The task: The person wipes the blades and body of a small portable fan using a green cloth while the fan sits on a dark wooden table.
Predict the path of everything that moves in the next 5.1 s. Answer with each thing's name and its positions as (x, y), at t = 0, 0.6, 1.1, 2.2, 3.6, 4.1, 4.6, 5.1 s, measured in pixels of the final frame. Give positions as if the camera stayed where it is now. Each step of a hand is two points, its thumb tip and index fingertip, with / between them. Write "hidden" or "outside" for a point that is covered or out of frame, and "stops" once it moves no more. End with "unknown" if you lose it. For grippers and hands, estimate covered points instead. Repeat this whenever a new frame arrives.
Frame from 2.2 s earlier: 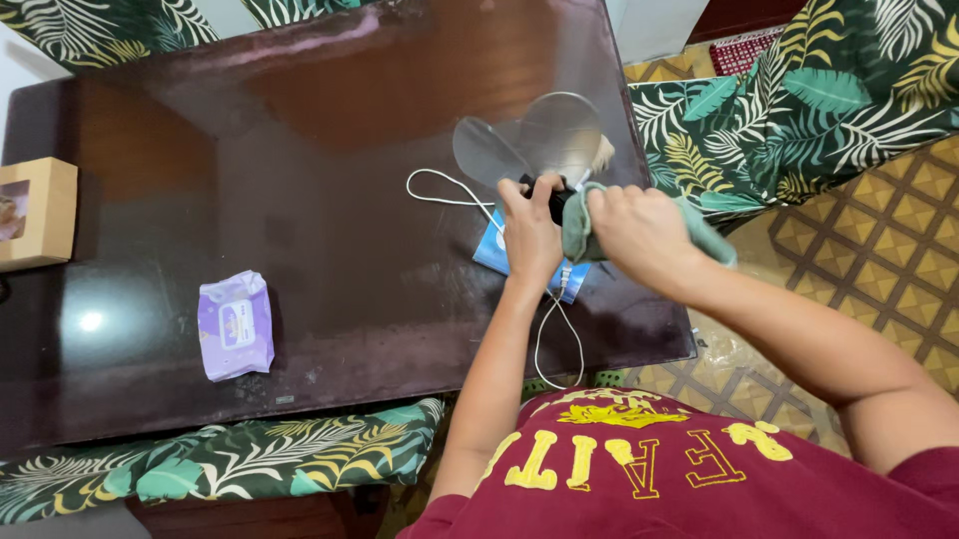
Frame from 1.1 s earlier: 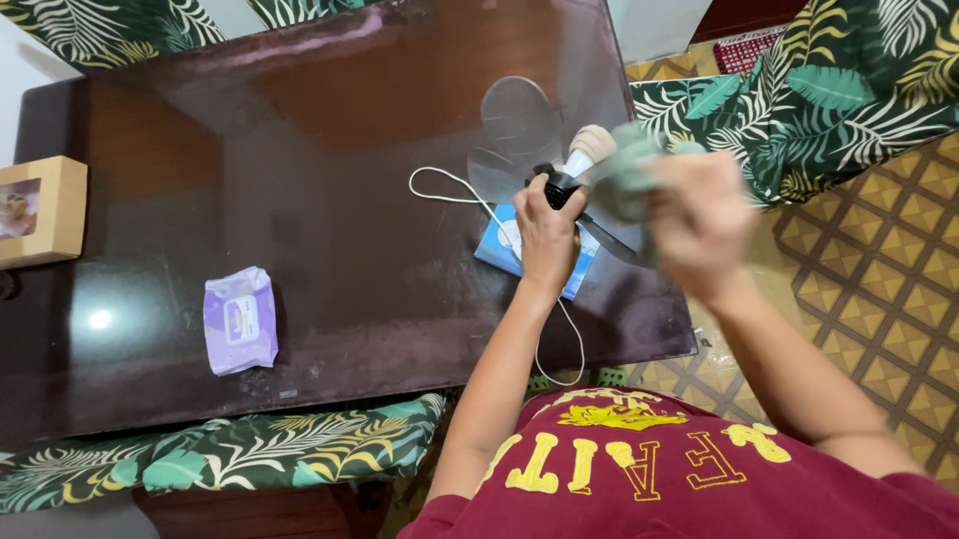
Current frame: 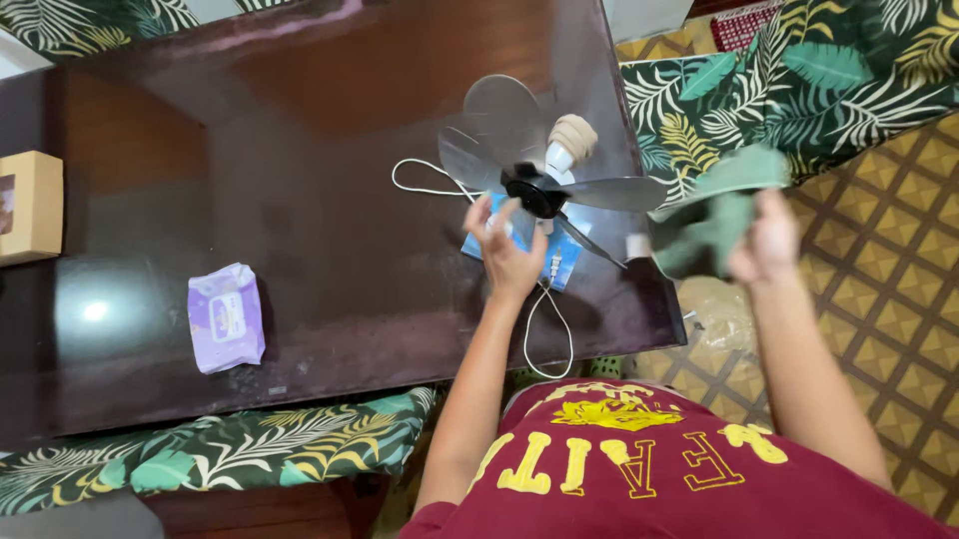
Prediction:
green cloth: (713, 213) (624, 246) (567, 144) (568, 215) (494, 198) (608, 226) (638, 230) (612, 206)
small fan with clear blades: (539, 189) (542, 192) (529, 184) (526, 182) (561, 170) (578, 155) (591, 144) (569, 171)
flat blue box: (524, 244) (520, 234) (526, 223) (506, 230) (552, 223) (550, 230) (563, 220) (542, 236)
left hand: (541, 228)/(526, 204) (574, 245)/(567, 235) (521, 203)/(539, 197) (550, 282)/(544, 261) (484, 246)/(485, 243) (513, 228)/(505, 213) (560, 245)/(538, 212) (523, 251)/(512, 222)
right hand: (762, 177)/(731, 165) (641, 230)/(621, 224) (570, 191)/(561, 173) (554, 241)/(536, 229) (489, 240)/(483, 217) (575, 239)/(566, 219) (605, 224)/(605, 219) (579, 223)/(585, 214)

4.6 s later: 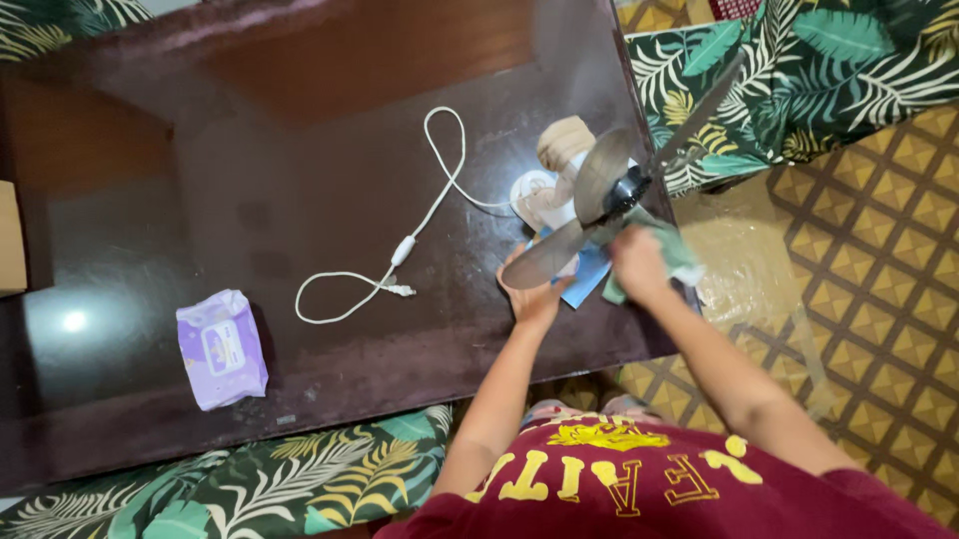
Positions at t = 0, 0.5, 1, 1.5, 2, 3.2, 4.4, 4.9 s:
green cloth: (656, 252) (627, 227) (619, 265) (612, 178) (650, 258) (462, 278) (514, 375) (569, 376)
small fan with clear blades: (611, 192) (597, 217) (589, 251) (577, 242) (577, 274) (532, 276) stops
flat blue box: (578, 266) (558, 278) (544, 280) (547, 279) (553, 295) (528, 291) stops
white power cord with switch: (403, 250) (403, 250) (403, 250) (403, 250) (403, 250) (402, 245) (378, 231) (454, 262)
left hand: (573, 279)/(547, 243) (532, 282)/(518, 249) (577, 267)/(543, 245) (562, 268)/(545, 252) (550, 276)/(499, 270) (415, 255)/(389, 228) (420, 256)/(430, 266) (475, 275)/(494, 284)
right hand: (619, 245)/(619, 239) (591, 246)/(597, 235) (611, 255)/(614, 243) (582, 231)/(578, 213) (654, 248)/(651, 240) (470, 249)/(458, 253) (505, 339)/(496, 338) (570, 344)/(562, 346)

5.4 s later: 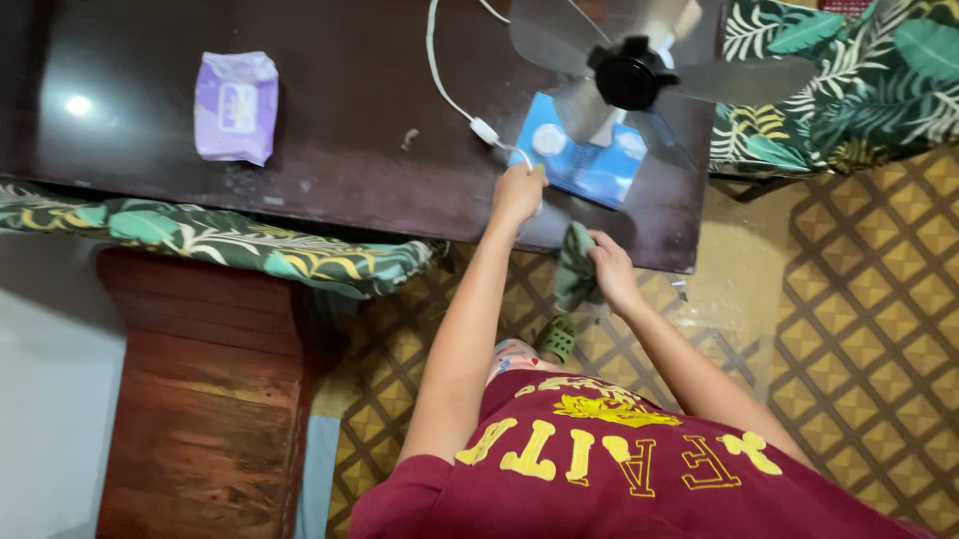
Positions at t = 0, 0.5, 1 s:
green cloth: (575, 266) (467, 146) (401, 168)
white power cord with switch: (484, 132) (459, 88) (405, 67)
left hand: (541, 164)/(539, 176) (529, 122)/(519, 118) (465, 132)/(460, 132)
right hand: (590, 246)/(578, 237) (471, 167)/(478, 148) (415, 192)/(400, 178)

